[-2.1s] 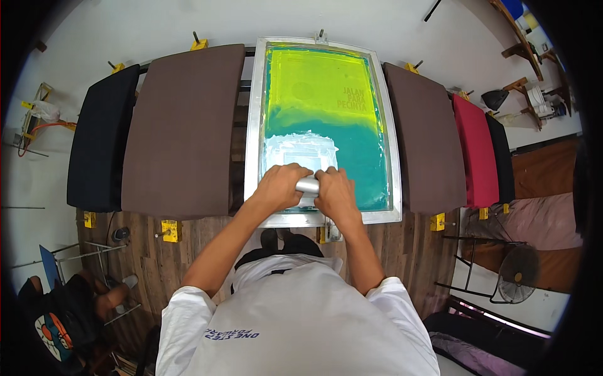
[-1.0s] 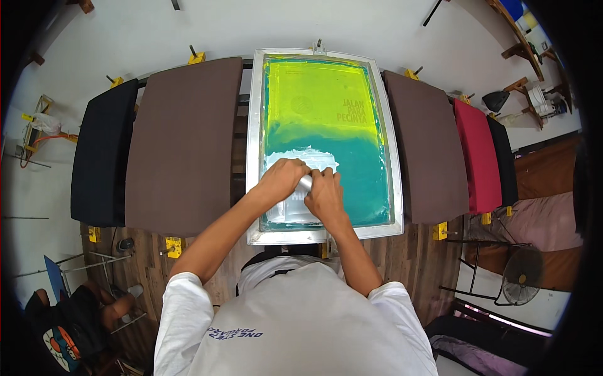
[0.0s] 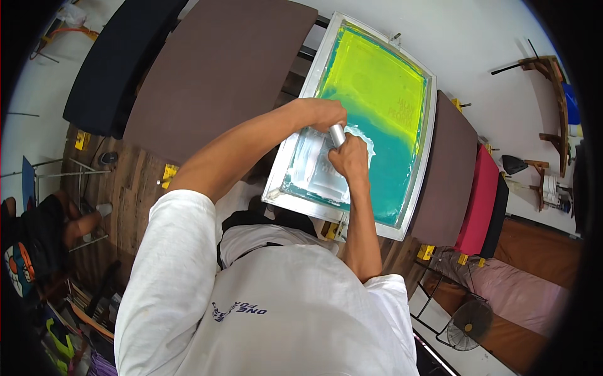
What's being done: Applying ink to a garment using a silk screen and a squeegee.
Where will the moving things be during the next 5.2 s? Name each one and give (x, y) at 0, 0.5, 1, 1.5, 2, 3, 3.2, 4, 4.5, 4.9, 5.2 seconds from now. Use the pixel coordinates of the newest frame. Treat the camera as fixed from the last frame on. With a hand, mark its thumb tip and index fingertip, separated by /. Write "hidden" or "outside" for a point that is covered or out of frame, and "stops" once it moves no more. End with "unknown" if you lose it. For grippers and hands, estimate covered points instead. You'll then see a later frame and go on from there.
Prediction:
aluminium squeegee with yellow blade: (337, 136) (321, 170) (325, 185) (328, 171) (326, 152) (335, 143) (345, 145) (342, 194) (345, 167) (346, 157) (343, 139)
left hand: (325, 130)/(335, 134) (299, 167)/(309, 161) (304, 184)/(316, 177) (297, 177)/(321, 165) (309, 162)/(324, 148) (318, 148)/(335, 137) (331, 139)/(345, 133) (322, 187)/(338, 185) (325, 166)/(333, 160) (325, 153)/(334, 150) (323, 140)/(332, 136)
right hand: (337, 150)/(343, 145) (330, 177)/(326, 165) (336, 195)/(332, 183) (323, 185)/(327, 170) (339, 170)/(332, 153) (350, 157)/(340, 143) (356, 151)/(348, 136) (347, 207)/(348, 189) (356, 182)/(348, 166) (354, 172)/(346, 154) (355, 156)/(348, 142)

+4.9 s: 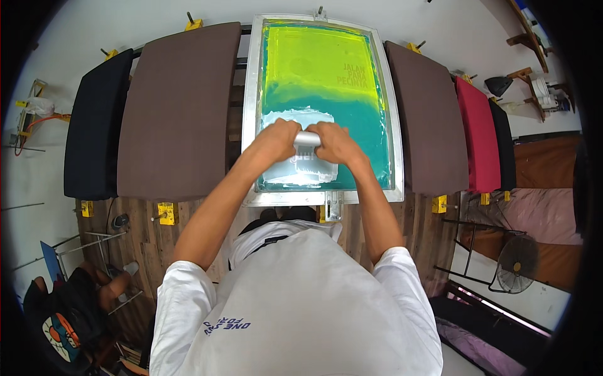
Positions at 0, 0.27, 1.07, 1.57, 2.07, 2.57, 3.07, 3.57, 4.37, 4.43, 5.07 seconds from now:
aluminium squeegee with yellow blade: (307, 139) (299, 124) (307, 165) (306, 162) (301, 156) (313, 164) (316, 141) (312, 150) (296, 113) (295, 112) (299, 141)
left hand: (285, 144)/(294, 137) (280, 132)/(288, 126) (277, 182)/(302, 159) (287, 178)/(301, 156) (305, 178)/(304, 156) (317, 185)/(314, 164) (297, 153)/(312, 133) (294, 164)/(309, 143) (280, 119)/(287, 113) (280, 119)/(287, 113) (277, 148)/(292, 141)
right hand: (321, 149)/(308, 136) (317, 134)/(306, 125) (303, 178)/(305, 164) (325, 172)/(312, 157) (328, 169)/(308, 155) (340, 181)/(320, 163) (331, 154)/(318, 137) (323, 155)/(317, 147) (310, 124)/(302, 115) (308, 123)/(301, 114) (309, 152)/(304, 140)

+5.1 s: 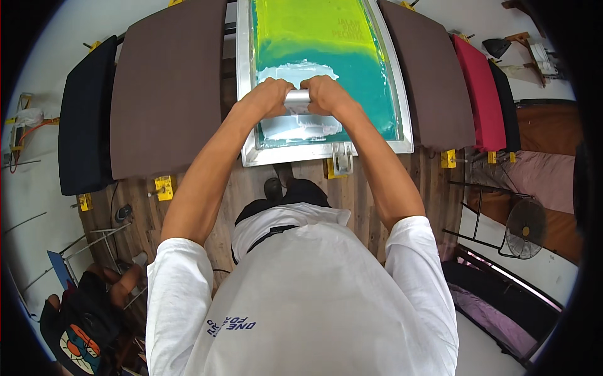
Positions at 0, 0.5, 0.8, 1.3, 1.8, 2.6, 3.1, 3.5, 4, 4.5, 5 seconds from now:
aluminium squeegee with yellow blade: (298, 97) (304, 118) (303, 108) (300, 99) (308, 131) (303, 110) (306, 142) (302, 103) (302, 100) (302, 112) (301, 106)
left hand: (275, 106)/(290, 97) (284, 127)/(292, 120) (287, 111)/(299, 99) (284, 108)/(294, 99) (291, 135)/(301, 124) (287, 116)/(298, 102) (288, 159)/(300, 137) (286, 121)/(297, 99) (283, 119)/(296, 96) (284, 127)/(297, 103) (281, 131)/(297, 101)
right hand: (310, 107)/(303, 96) (320, 124)/(310, 112) (318, 115)/(309, 99) (317, 107)/(306, 95) (321, 136)/(311, 121) (320, 114)/(308, 102) (325, 157)/(311, 135) (317, 112)/(306, 97) (314, 113)/(303, 98) (318, 122)/(304, 105) (314, 120)/(303, 106)

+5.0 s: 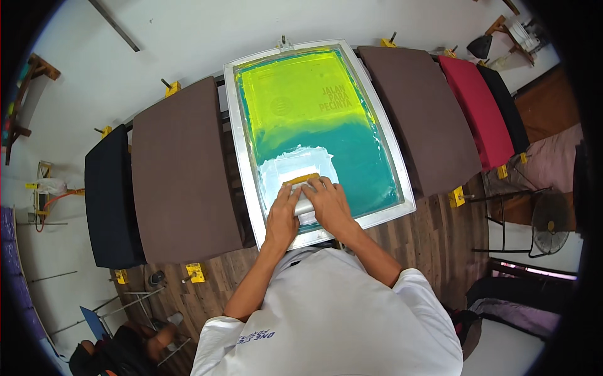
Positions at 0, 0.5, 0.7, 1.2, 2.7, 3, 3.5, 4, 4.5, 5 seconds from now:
aluminium squeegee with yellow blade: (303, 191) (305, 202) (304, 198) (305, 205) (312, 216) (312, 219) (313, 227) (303, 183) (313, 227) (302, 185)
left hand: (289, 217)/(299, 188) (293, 227)/(300, 197) (289, 224)/(299, 195) (291, 231)/(301, 201) (299, 242)/(306, 213) (297, 245)/(305, 217) (299, 249)/(307, 223) (289, 193)/(297, 176) (300, 244)/(308, 223) (291, 209)/(298, 183)
right hand: (317, 202)/(305, 190) (318, 211)/(306, 197) (317, 209)/(305, 195) (316, 214)/(307, 201) (326, 227)/(313, 212) (328, 230)/(312, 215) (330, 237)/(314, 220) (320, 184)/(303, 174) (331, 235)/(315, 223) (323, 199)/(306, 183)

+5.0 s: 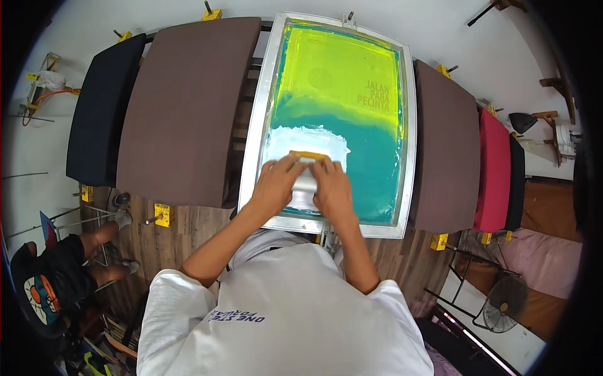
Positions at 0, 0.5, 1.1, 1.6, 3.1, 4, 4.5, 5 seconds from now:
aluminium squeegee with yellow blade: (306, 168) (308, 182) (307, 217) (305, 177) (305, 192) (306, 167) (305, 171) (305, 172)
left hand: (284, 187)/(304, 165) (288, 192)/(303, 175) (290, 226)/(304, 209) (286, 186)/(303, 171) (281, 210)/(300, 186) (281, 181)/(302, 159) (282, 186)/(303, 161) (281, 190)/(301, 166)
right hand: (321, 190)/(312, 168) (325, 199)/(314, 176) (322, 237)/(313, 211) (321, 196)/(312, 172) (320, 208)/(311, 188) (319, 182)/(311, 162) (318, 181)/(310, 165) (316, 183)/(310, 169)

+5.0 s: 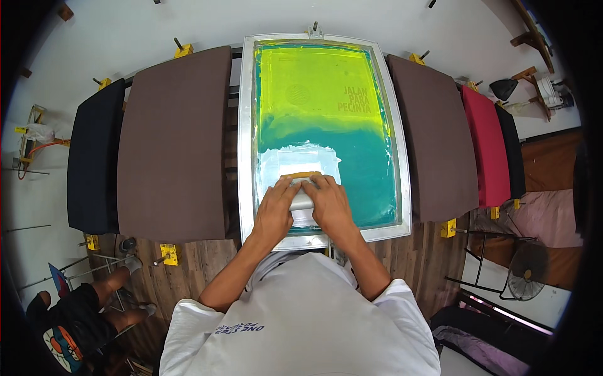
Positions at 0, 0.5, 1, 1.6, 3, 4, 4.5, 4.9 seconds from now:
aluminium squeegee with yellow blade: (301, 189) (300, 193) (303, 198) (303, 205) (305, 223) (303, 169) (305, 212) (309, 236)
left hand: (281, 210)/(296, 183) (280, 216)/(295, 190) (283, 223)/(298, 197) (284, 229)/(300, 203) (285, 248)/(302, 221) (286, 174)/(298, 161) (288, 222)/(300, 207) (291, 242)/(304, 228)
right hand: (314, 198)/(305, 185) (313, 204)/(305, 188) (320, 212)/(306, 195) (322, 218)/(307, 200) (322, 238)/(310, 219) (320, 172)/(306, 159) (321, 227)/(310, 205) (326, 243)/(313, 225)

